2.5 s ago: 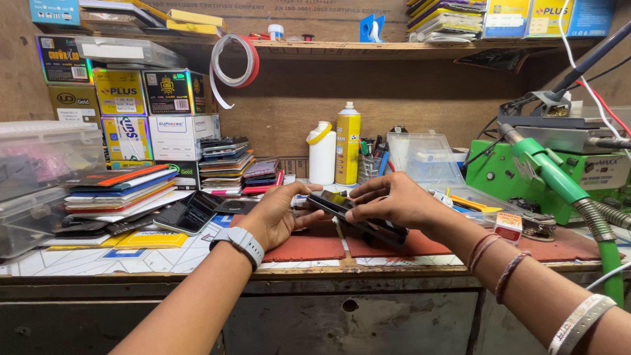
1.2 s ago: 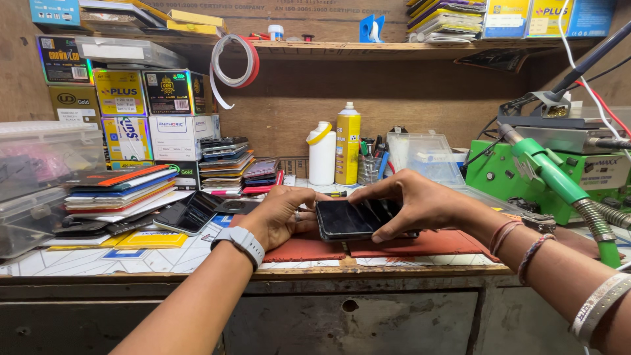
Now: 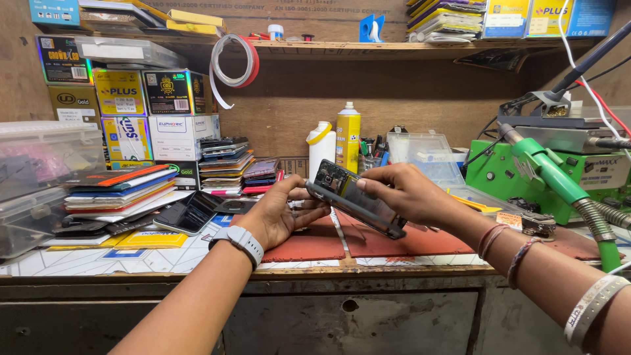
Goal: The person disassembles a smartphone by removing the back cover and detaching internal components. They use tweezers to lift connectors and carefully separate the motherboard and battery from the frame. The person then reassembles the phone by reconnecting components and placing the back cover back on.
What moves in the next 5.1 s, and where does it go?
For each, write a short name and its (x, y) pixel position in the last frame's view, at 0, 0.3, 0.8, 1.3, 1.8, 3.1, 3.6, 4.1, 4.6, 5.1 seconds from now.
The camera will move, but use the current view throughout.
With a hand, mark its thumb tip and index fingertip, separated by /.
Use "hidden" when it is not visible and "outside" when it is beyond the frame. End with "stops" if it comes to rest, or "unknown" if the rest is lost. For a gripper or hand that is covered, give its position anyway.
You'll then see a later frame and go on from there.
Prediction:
smartphone body with yellow-edged battery: (357, 195) (365, 192) (391, 179) (393, 186) (391, 189) (364, 206) (363, 209) (369, 215) stops
black phone back frame: (355, 212) (350, 224) (356, 218) (356, 222) (355, 222) (348, 247) stops
left hand: (304, 179)/(315, 193) (308, 189)/(313, 193) (310, 191)/(314, 189) (313, 189)/(318, 189) (313, 188)/(318, 189) (323, 198)/(318, 187) (320, 205)/(321, 180) (331, 215)/(340, 194) (333, 226)/(344, 199) (335, 227)/(346, 198)
right hand: (364, 184)/(359, 191) (368, 175)/(361, 184) (403, 159)/(395, 169) (408, 167)/(393, 177) (404, 163)/(388, 177) (361, 200)/(355, 189) (361, 202)/(355, 194) stops

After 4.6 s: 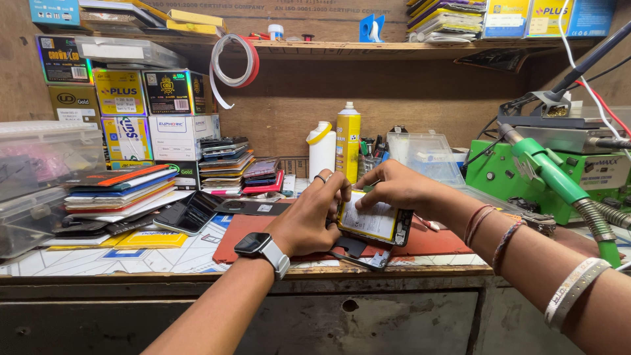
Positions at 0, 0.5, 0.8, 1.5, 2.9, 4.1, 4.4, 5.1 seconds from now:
smartphone body with yellow-edged battery: (371, 217) (373, 216) (373, 216) (376, 199) (393, 192) (393, 193) (393, 193) (370, 192)
black phone back frame: (357, 251) (357, 251) (357, 251) (357, 251) (357, 251) (347, 243) stops
left hand: (333, 226)/(344, 199) (335, 226)/(346, 198) (334, 227)/(345, 200) (312, 187)/(314, 177) (322, 230)/(323, 227) (338, 225)/(341, 219) (336, 224)/(342, 219) (334, 204)/(331, 202)
right hand: (362, 207)/(354, 196) (363, 206)/(354, 196) (362, 206)/(354, 196) (379, 191)/(373, 181) (399, 184)/(398, 177) (398, 184)/(397, 176) (398, 185)/(397, 178) (374, 186)/(369, 174)

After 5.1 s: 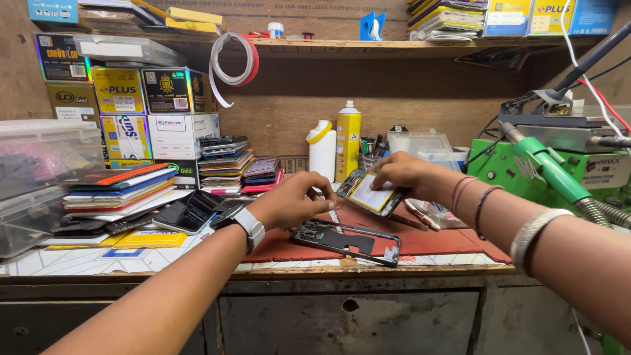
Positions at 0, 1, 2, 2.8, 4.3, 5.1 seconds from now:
smartphone body with yellow-edged battery: (371, 192) (368, 213) (356, 211) stops
black phone back frame: (346, 243) (346, 243) (343, 242) (332, 218) (334, 217) (331, 225)
small sensor with flex cable: (329, 198) (338, 201) (342, 221) (333, 198) (335, 199) hidden
left hand: (335, 205)/(332, 203) (336, 198)/(333, 199) (331, 220)/(336, 218) (325, 197)/(331, 197) (326, 193)/(339, 193) (331, 201)/(329, 200)
right hand: (375, 186)/(370, 174) (350, 201)/(345, 198) (352, 220)/(357, 217) (343, 199)/(345, 195) (342, 199)/(348, 197) (335, 205)/(344, 201)

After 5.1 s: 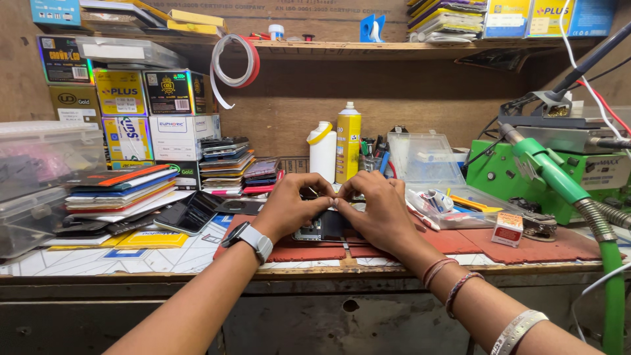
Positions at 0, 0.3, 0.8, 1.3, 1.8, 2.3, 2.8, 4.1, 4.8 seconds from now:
black phone back frame: (331, 225) (330, 225) (330, 225) (331, 223) (328, 206) stops
left hand: (331, 201)/(329, 199) (329, 201)/(328, 196) (329, 202)/(327, 198) (329, 200)/(329, 198) (316, 187)/(318, 186) (312, 187)/(314, 184) (321, 184)/(320, 187) (311, 175)/(323, 186) (318, 192)/(321, 187)
right hand: (335, 204)/(345, 200) (335, 206)/(342, 200) (335, 206)/(343, 201) (337, 202)/(341, 197) (353, 197)/(349, 175) (363, 181)/(359, 186) stops

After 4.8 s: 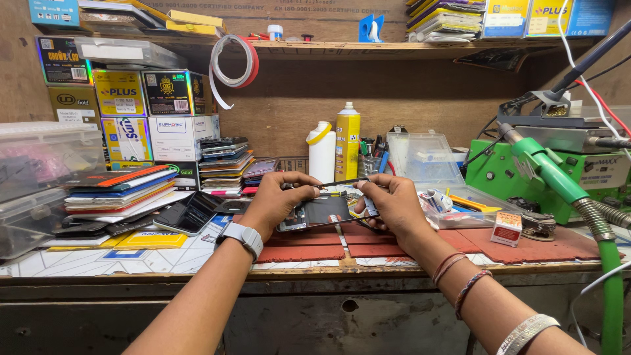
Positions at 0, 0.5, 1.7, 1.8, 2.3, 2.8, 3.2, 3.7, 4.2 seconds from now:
black phone back frame: (326, 208) (326, 208) (330, 195) (331, 194) (332, 195) (335, 197) (318, 193) (312, 207) (311, 212)
left hand: (317, 192)/(320, 188) (312, 190)/(317, 189) (269, 165)/(282, 165) (267, 165)/(280, 165) (294, 185)/(299, 169) (321, 217)/(345, 180) (281, 199)/(325, 182) (275, 203)/(319, 195) (280, 210)/(324, 204)
right hand: (359, 183)/(357, 190) (359, 183)/(355, 190) (372, 177)/(366, 183) (371, 177)/(365, 182) (371, 178)/(364, 182) (371, 178)/(362, 181) (372, 178)/(371, 179) (380, 180)/(380, 174) (386, 181)/(389, 169)

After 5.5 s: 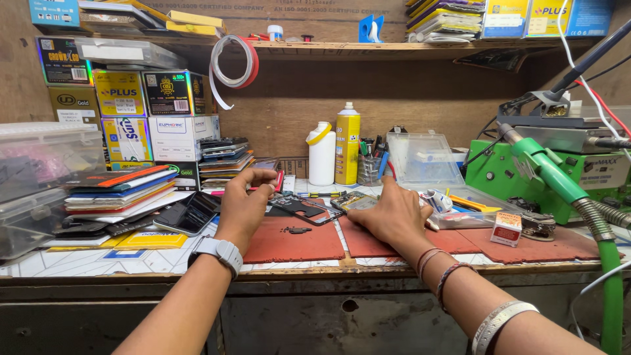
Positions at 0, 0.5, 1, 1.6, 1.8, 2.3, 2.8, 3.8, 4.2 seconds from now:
smartphone body with yellow-edged battery: (357, 204) (342, 210) (350, 243) (347, 243) (347, 242) (352, 242) (352, 242) (358, 241) (345, 231)
small sensor with flex cable: hidden hidden hidden hidden hidden (299, 210) (380, 201) (387, 205) (392, 198)
left hand: (270, 187)/(276, 178) (276, 188)/(281, 180) (272, 194)/(280, 186) (291, 214)/(294, 210) (295, 227)/(300, 224) (297, 206)/(302, 202) (372, 203)/(373, 197) (361, 261)/(335, 238) (352, 246)/(327, 223)
right hand: (351, 215)/(383, 191) (356, 222)/(361, 179) (376, 255)/(357, 212) (374, 252)/(347, 208) (372, 253)/(346, 205) (402, 195)/(376, 189) (388, 205)/(381, 198) (393, 196)/(387, 191) (402, 190)/(395, 185)

